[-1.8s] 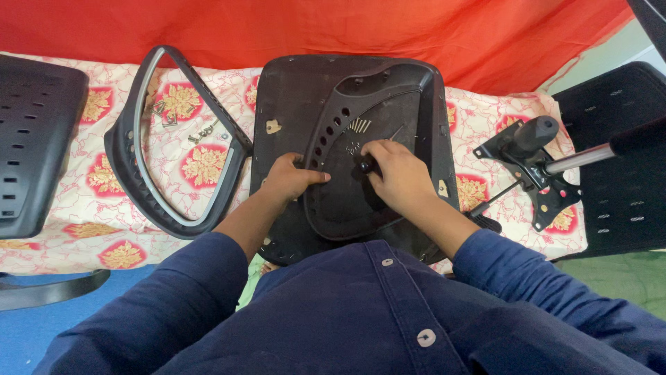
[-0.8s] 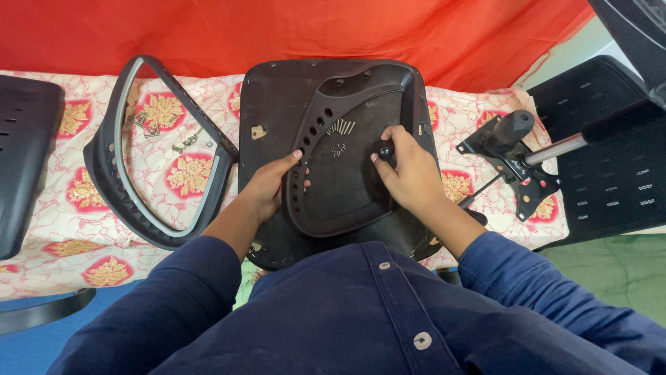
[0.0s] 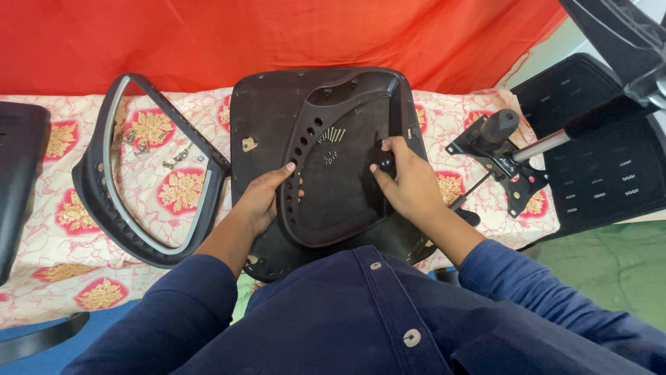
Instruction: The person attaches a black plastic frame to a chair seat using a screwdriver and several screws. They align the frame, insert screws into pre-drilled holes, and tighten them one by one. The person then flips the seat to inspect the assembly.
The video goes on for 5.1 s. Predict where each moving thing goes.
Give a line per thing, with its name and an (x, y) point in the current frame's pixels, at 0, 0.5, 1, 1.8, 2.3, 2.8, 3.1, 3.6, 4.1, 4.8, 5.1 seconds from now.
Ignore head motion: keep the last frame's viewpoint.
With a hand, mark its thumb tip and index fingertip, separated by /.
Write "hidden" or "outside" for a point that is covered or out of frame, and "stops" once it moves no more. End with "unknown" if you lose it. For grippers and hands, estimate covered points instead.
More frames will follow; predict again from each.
black perforated armrest frame: (303, 140) (302, 139) (304, 139) (297, 142) (291, 147) stops
black-handled screwdriver: (384, 162) (414, 142) (412, 135) (383, 153) (361, 160) (312, 156) (310, 156) (312, 157) (310, 156) (297, 157) (298, 150)
right hand: (374, 169)/(388, 147) (409, 145)/(428, 142) (415, 129)/(415, 130) (374, 166)/(388, 155) (355, 159)/(362, 155) (312, 133)/(323, 137) (309, 135)/(318, 137) (312, 133)/(321, 135) (309, 131)/(320, 135) (291, 156)/(310, 130) (301, 149)/(307, 116)

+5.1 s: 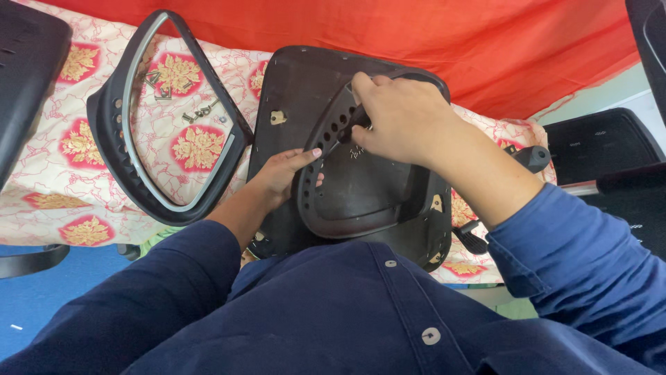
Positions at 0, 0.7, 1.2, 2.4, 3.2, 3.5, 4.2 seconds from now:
left hand: (317, 151)/(318, 155) (315, 151)/(315, 156) (319, 148)/(316, 159) (312, 139)/(316, 159) (313, 141)/(315, 159) (314, 143)/(315, 159) (314, 144)/(311, 138)
right hand: (354, 132)/(368, 100) (354, 134)/(375, 118) (357, 138)/(360, 115) (346, 151)/(358, 123) (356, 144)/(357, 119) (342, 137)/(362, 113) (362, 138)/(363, 115)

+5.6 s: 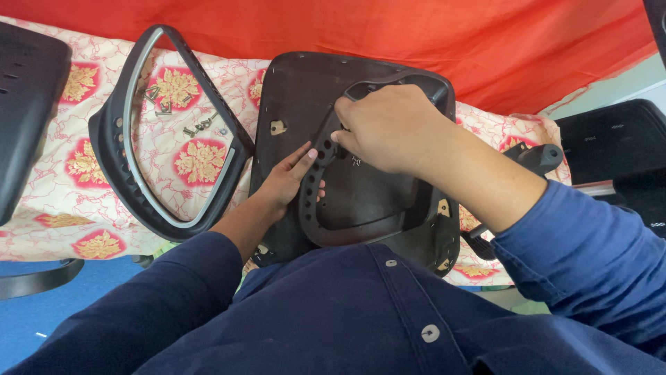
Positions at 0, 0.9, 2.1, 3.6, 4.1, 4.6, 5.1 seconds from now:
black perforated armrest frame: (327, 140) (323, 137) (329, 138) (341, 136) (366, 129) stops
black-handled screwdriver: (342, 149) (339, 150) (383, 168) (408, 156) (426, 164) (430, 163) (436, 160)
left hand: (314, 153)/(314, 144) (315, 153)/(314, 144) (315, 154)/(314, 151) (319, 152)/(315, 148) (337, 152)/(324, 142) (365, 146)/(362, 135) (362, 160)/(361, 146)
right hand: (339, 139)/(361, 125) (334, 136)/(372, 142) (396, 170)/(406, 165) (433, 153)/(432, 175) (457, 164)/(458, 187) (464, 162)/(464, 187) (471, 162)/(471, 186)

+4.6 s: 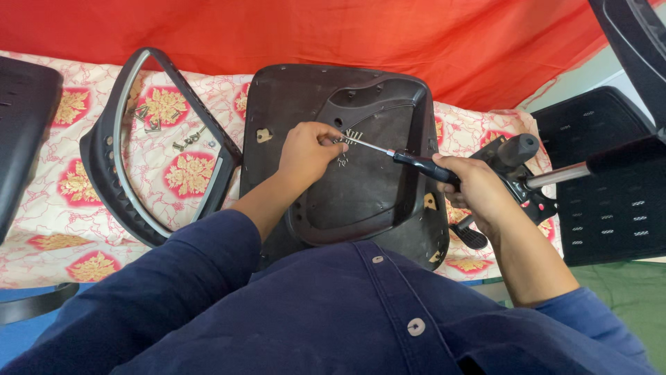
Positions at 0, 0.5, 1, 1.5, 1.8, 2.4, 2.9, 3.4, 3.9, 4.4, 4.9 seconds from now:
black perforated armrest frame: (325, 121) (325, 121) (325, 121) (325, 121) (325, 121) (325, 121) (325, 121) (325, 121) (325, 121) (315, 138) (309, 138)
black-handled screwdriver: (408, 159) (414, 156) (410, 155) (407, 153) (400, 154) (387, 154) (376, 160) (379, 149) (383, 142) (380, 146) (380, 133)
small metal screw: hidden hidden (346, 132) (343, 128) (338, 120) (328, 110) (325, 104) (324, 98) (318, 95) (325, 156) (325, 147)
left hand: (345, 147)/(342, 138) (344, 162)/(342, 149) (338, 132)/(346, 135) (334, 128)/(339, 127) (330, 116)/(333, 117) (319, 110)/(327, 106) (316, 102)/(327, 98) (317, 98)/(327, 96) (324, 128)/(329, 123) (307, 179)/(292, 159) (307, 165)/(309, 165)
right hand: (440, 157)/(443, 180) (448, 156)/(449, 179) (442, 153)/(446, 175) (440, 152)/(440, 171) (436, 155)/(414, 175) (419, 154)/(399, 183) (402, 163)/(377, 179) (407, 161)/(401, 166) (408, 154)/(407, 157) (392, 142)/(400, 143) (392, 127)/(402, 129)

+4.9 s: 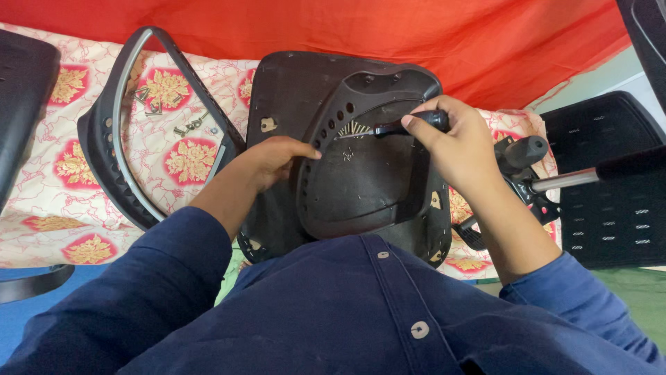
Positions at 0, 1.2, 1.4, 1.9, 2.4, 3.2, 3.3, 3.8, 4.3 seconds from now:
black perforated armrest frame: (326, 129) (307, 133) (308, 134) (312, 133) (315, 135) (329, 127) (330, 127) (339, 122) (346, 120)
black-handled screwdriver: (393, 127) (379, 102) (376, 103) (374, 102) (376, 99) (383, 97) stops
left hand: (314, 157)/(316, 156) (316, 159)/(307, 157) (316, 160)/(307, 158) (317, 163)/(309, 161) (311, 145)/(321, 153) (318, 158)/(324, 132) (318, 158)/(324, 132) (321, 155)/(325, 137) (326, 154)/(331, 139)
right hand: (406, 122)/(416, 124) (385, 90)/(402, 90) (380, 89)/(399, 87) (374, 86)/(384, 78) (379, 89)/(383, 65) (388, 78)/(401, 78) (389, 94)/(396, 80) (382, 96)/(391, 71) (384, 96)/(393, 71)

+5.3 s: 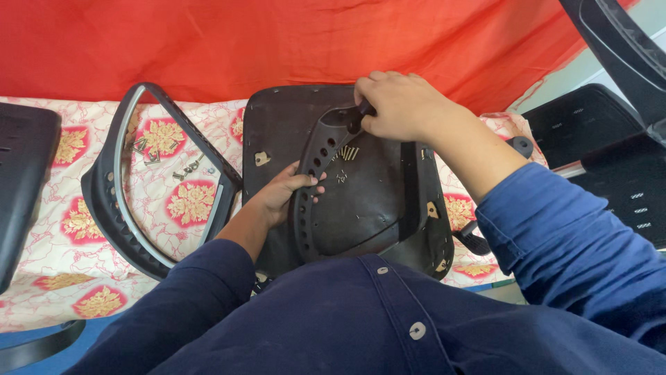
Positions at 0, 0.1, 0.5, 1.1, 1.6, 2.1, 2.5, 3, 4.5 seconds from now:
black-handled screwdriver: (357, 122) (358, 122) (350, 129) (353, 127) (349, 127) (347, 122) (343, 129) (342, 131) (337, 132)
right hand: (365, 121)/(363, 100) (367, 121)/(365, 103) (359, 130)/(366, 107) (356, 119)/(372, 108) (354, 126)/(366, 110) (354, 123)/(361, 94) (346, 128)/(352, 105) (354, 133)/(353, 98) (333, 123)/(353, 109)

